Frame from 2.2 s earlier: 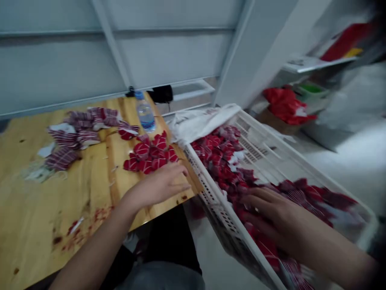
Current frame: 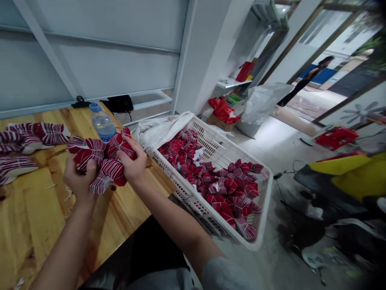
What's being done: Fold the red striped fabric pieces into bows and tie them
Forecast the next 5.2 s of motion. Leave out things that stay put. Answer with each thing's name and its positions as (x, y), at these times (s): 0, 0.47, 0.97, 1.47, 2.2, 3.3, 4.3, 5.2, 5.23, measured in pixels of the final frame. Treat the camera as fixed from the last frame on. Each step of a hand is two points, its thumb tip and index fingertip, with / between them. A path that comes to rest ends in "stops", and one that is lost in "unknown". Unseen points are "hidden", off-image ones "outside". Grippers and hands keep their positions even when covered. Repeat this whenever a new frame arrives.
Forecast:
bunch of red fabric bundles: (103, 160) (189, 134) (185, 134) (187, 136) (187, 136) (187, 136) hidden hidden hidden
small red striped fabric bundle: hidden (105, 153) (105, 153) (105, 153) (105, 153) (105, 153) (100, 170) (65, 201) (77, 198)
right hand: (120, 148)/(121, 134) (202, 124)/(202, 114) (193, 125)/(193, 122) (195, 119)/(194, 121) (148, 151)/(152, 154) unknown

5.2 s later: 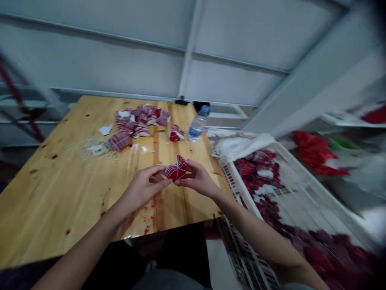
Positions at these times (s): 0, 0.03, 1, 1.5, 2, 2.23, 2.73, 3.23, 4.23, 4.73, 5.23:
stack of red and white fabric pieces: (120, 141) (120, 141) (120, 141) (120, 141) (112, 139) (128, 136) (138, 150) (144, 148) (132, 166) (136, 173) (132, 168)
left hand: (172, 180)/(172, 170) (177, 182)/(176, 172) (188, 179)/(188, 173) (81, 204)/(83, 194) (93, 197)/(96, 188) (91, 183)/(91, 174) (129, 149)/(131, 143) (102, 141)/(100, 144) (137, 160)/(140, 161) unknown
right hand: (176, 184)/(179, 171) (183, 185)/(186, 172) (252, 153)/(248, 161) (142, 168)/(146, 170) (104, 146)/(115, 132) (118, 138)/(126, 132) (134, 146)/(135, 147) (141, 144)/(148, 144) (131, 156)/(148, 165) (135, 165)/(146, 171) (134, 157)/(148, 161)

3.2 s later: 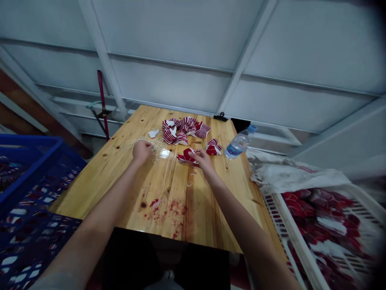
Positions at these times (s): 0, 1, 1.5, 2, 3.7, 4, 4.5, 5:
stack of red and white fabric pieces: (188, 156) (177, 171) (179, 177) (178, 172) (163, 154) (151, 164) (158, 165) (154, 167)
left hand: (157, 144)/(154, 147) (183, 166)/(184, 168) unknown
right hand: (188, 153)/(192, 154) (183, 163)/(193, 173) (182, 170)/(190, 178) (185, 164)/(195, 170) (189, 172)/(190, 176) (191, 168)/(192, 165) (178, 167)/(177, 157) (159, 168)/(160, 165)

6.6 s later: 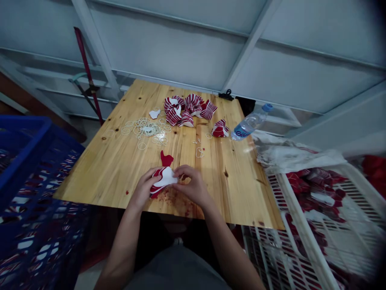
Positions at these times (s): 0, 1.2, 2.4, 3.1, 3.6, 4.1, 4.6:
stack of red and white fabric pieces: (163, 180) (144, 178) (161, 183) (147, 182) (147, 179) (162, 180) (154, 180)
red fabric piece: (168, 176) (191, 162) (191, 162) (191, 162) (191, 162) hidden hidden
left hand: (163, 176)/(165, 169) (146, 173)/(146, 171) (163, 175)/(165, 173) (146, 173)/(149, 171) (146, 173)/(149, 174) (163, 168)/(164, 173) (152, 175)/(155, 175)
right hand: (169, 185)/(173, 178) (164, 169)/(169, 168) (171, 177)/(174, 169) (163, 165)/(168, 170) (154, 186)/(156, 171) (180, 170)/(185, 182) (160, 174)/(165, 175)

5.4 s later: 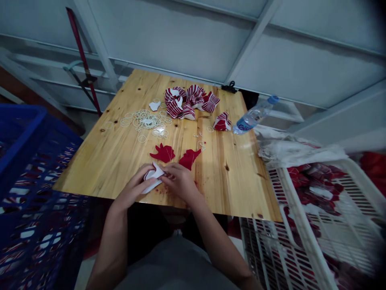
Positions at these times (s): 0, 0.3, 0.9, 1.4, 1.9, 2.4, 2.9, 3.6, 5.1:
stack of red and white fabric pieces: (153, 177) (164, 172) (155, 175) (149, 172) (151, 176) (145, 178) (151, 179) (166, 178) (129, 177)
left hand: (158, 178)/(160, 171) (168, 172)/(168, 166) (159, 178)/(157, 169) (155, 169)/(154, 165) (157, 177)/(159, 168) (151, 176)/(152, 172) (157, 177)/(158, 173) (170, 172)/(173, 167) (132, 175)/(127, 165)
right hand: (159, 176)/(157, 173) (189, 161)/(202, 151) (180, 150)/(181, 148) (188, 173)/(185, 167) (164, 164)/(166, 165) (164, 155)/(167, 156) (159, 179)/(154, 173) (171, 181)/(173, 170) (165, 158)/(163, 160)

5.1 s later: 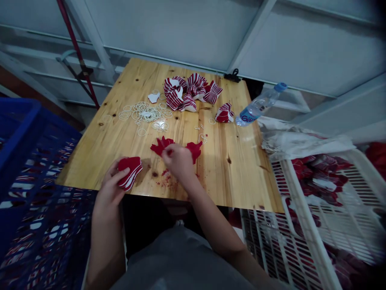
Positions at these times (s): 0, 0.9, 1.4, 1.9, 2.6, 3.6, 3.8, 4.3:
stack of red and white fabric pieces: (129, 172) (147, 170) (140, 171) (138, 172) (139, 174) (161, 176) (155, 175) (143, 170)
left hand: (132, 169)/(127, 160) (149, 166)/(148, 158) (138, 159)/(141, 159) (143, 166)/(138, 159) (143, 166)/(139, 161) (165, 173)/(165, 164) (157, 174)/(157, 164) (144, 167)/(142, 163)
right hand: (165, 152)/(164, 154) (163, 157)/(168, 160) (164, 148)/(168, 152) (164, 156)/(169, 157) (196, 159)/(194, 161) (173, 171)/(174, 168) (168, 169)/(171, 168) (181, 140)/(185, 144)

